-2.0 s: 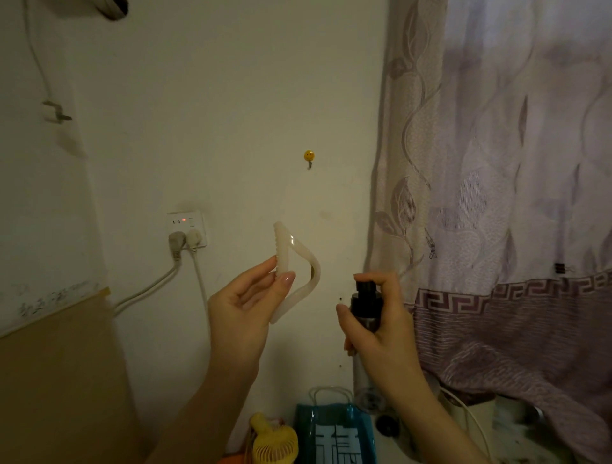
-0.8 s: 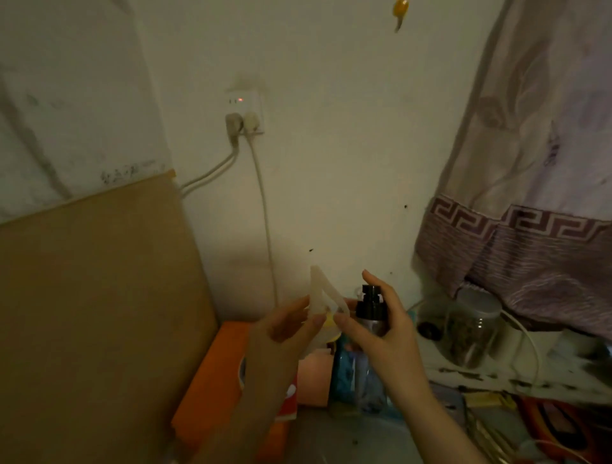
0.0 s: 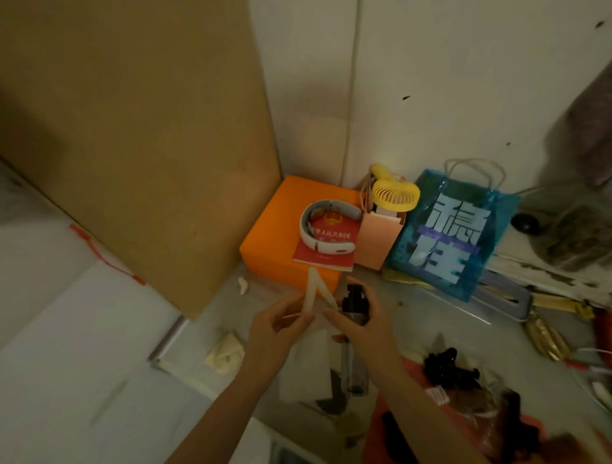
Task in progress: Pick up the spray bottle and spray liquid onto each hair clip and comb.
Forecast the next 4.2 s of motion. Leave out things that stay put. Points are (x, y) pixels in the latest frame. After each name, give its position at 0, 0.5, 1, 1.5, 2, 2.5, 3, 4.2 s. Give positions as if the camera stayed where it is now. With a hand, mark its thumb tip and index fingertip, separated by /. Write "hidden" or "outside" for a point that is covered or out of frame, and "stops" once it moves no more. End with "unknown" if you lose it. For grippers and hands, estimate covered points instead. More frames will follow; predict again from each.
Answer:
clear spray bottle with black pump: (355, 340) (293, 365) (281, 402) (281, 410) (301, 409) (337, 406) (443, 446) outside
translucent triangular hair clip: (318, 299) (277, 329) (270, 363) (266, 373) stops
left hand: (314, 312)/(315, 291) (265, 332)/(267, 314) (260, 369)/(259, 360) (257, 372)/(257, 363) (261, 368)/(261, 362) (290, 363)/(290, 333) (373, 393)/(369, 358) (429, 406)/(417, 391)
right hand: (324, 309)/(340, 279) (276, 331)/(297, 312) (267, 370)/(288, 354) (269, 378)/(290, 362) (288, 378)/(314, 362) (321, 367)/(352, 347) (424, 399)/(455, 380) (475, 421)/(492, 399)

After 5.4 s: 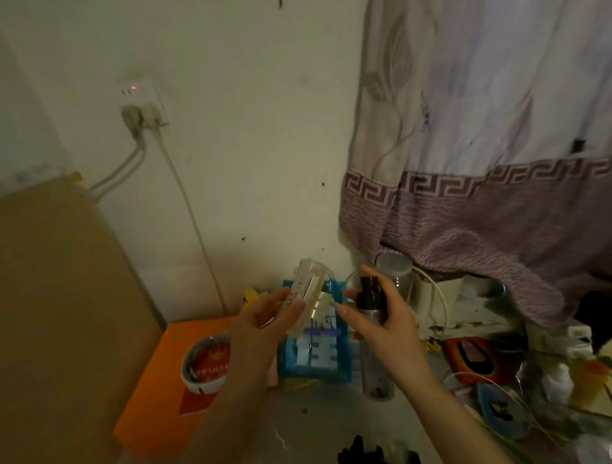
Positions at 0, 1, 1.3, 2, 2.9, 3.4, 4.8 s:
clear spray bottle with black pump: (375, 339) (438, 128) (438, 100) (411, 163) (422, 167) (416, 180) (405, 218)
clear rectangular hair clip: (305, 296) (297, 94) (308, 67) (295, 72) (320, 122) (332, 151) (332, 207)
left hand: (299, 306)/(295, 287) (292, 112)/(276, 76) (296, 77)/(283, 48) (282, 80)/(271, 50) (329, 145)/(313, 92) (343, 186)/(334, 114) (314, 172)/(318, 169)
right hand: (339, 310)/(358, 267) (388, 71)/outside (375, 38)/outside (361, 109)/(385, 57) (375, 116)/(429, 20) (379, 134)/(401, 81) (371, 192)/(381, 132)

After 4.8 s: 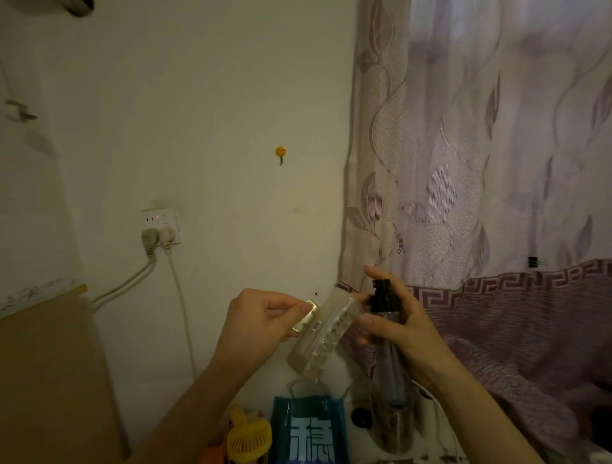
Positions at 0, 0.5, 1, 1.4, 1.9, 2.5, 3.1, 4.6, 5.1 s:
clear spray bottle with black pump: (389, 346) (386, 358) (384, 363) (378, 365) (368, 370) (349, 385) (361, 388) (378, 401) (367, 449)
clear rectangular hair clip: (325, 334) (307, 315) (305, 315) (307, 314) (309, 318) (324, 326) (329, 336) (315, 335) (319, 391)
left hand: (309, 303)/(312, 301) (287, 293)/(287, 282) (285, 295)/(284, 281) (287, 294)/(285, 279) (291, 298)/(288, 283) (307, 317)/(305, 298) (310, 332)/(315, 297) (296, 331)/(296, 311) (298, 384)/(300, 362)
right hand: (358, 322)/(362, 270) (353, 325)/(368, 296) (354, 314)/(368, 304) (346, 325)/(360, 297) (331, 342)/(362, 285) (312, 349)/(346, 287) (325, 359)/(344, 292) (339, 379)/(376, 299) (321, 437)/(332, 352)

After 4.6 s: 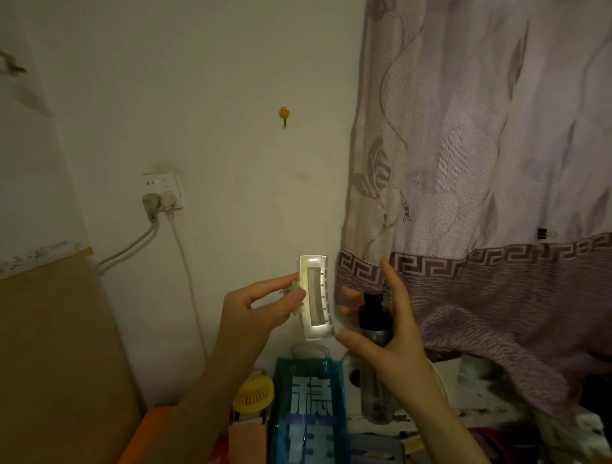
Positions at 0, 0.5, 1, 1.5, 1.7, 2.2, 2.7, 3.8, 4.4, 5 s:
clear spray bottle with black pump: (376, 359) (363, 402) outside outside outside outside outside outside outside outside
clear rectangular hair clip: (316, 297) (318, 349) (296, 417) outside outside outside outside outside stops
left hand: (297, 292)/(297, 272) (298, 342)/(300, 322) (280, 419)/(279, 391) outside outside outside outside outside outside outside
right hand: (338, 337)/(379, 261) (320, 390)/(332, 314) (299, 456)/(305, 377) outside outside outside outside outside outside outside

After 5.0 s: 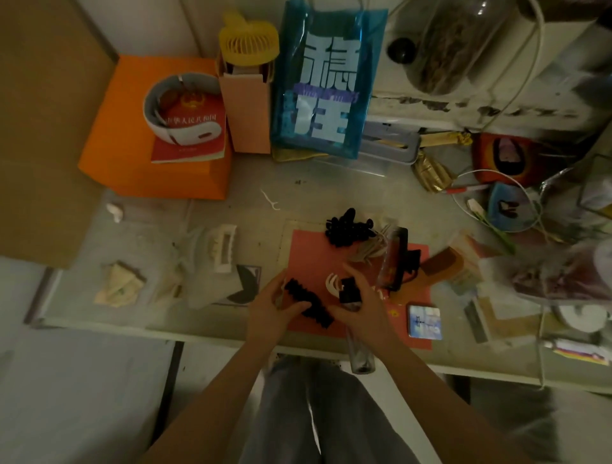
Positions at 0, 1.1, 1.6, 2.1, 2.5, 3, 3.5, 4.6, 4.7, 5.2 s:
clear spray bottle with black pump: (356, 326) (359, 317) (380, 252) (433, 150) outside hidden hidden hidden hidden hidden
long black claw hair clip: (309, 302) (315, 273) (317, 197) outside hidden hidden hidden hidden hidden hidden
left hand: (309, 302)/(287, 270) (294, 256)/(292, 248) (286, 173)/(289, 157) outside unknown
right hand: (331, 307)/(342, 267) (325, 291)/(346, 246) (340, 222)/(363, 162) (388, 59)/outside unknown

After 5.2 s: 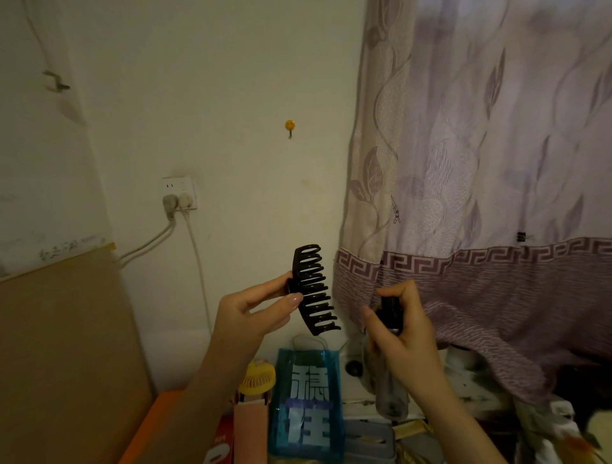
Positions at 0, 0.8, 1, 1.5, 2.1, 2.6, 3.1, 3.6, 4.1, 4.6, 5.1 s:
clear spray bottle with black pump: (391, 358) (389, 347) (390, 355) (395, 363) (389, 360) (379, 361) (378, 364) (397, 368) (393, 374) (400, 378) (406, 386)
long black claw hair clip: (312, 289) (334, 338) (337, 351) (334, 357) (327, 339) (322, 324) (319, 323) (306, 313) (313, 319) (314, 320) (316, 325)
left hand: (294, 302)/(293, 272) (310, 333)/(321, 315) (311, 339)/(325, 323) (310, 340)/(325, 327) (304, 328)/(310, 301) (315, 344)/(312, 302) (305, 337)/(304, 302) (283, 316)/(278, 294) (288, 317)/(284, 297) (288, 319)/(283, 300) (291, 321)/(286, 305)
right hand: (364, 309)/(379, 303) (353, 320)/(364, 263) (351, 327)/(360, 268) (358, 329)/(363, 279) (359, 323)/(369, 294) (356, 313)/(367, 298) (354, 314)/(363, 298) (374, 324)/(391, 288) (358, 328)/(369, 314) (367, 324)/(381, 317) (372, 334)/(387, 326)

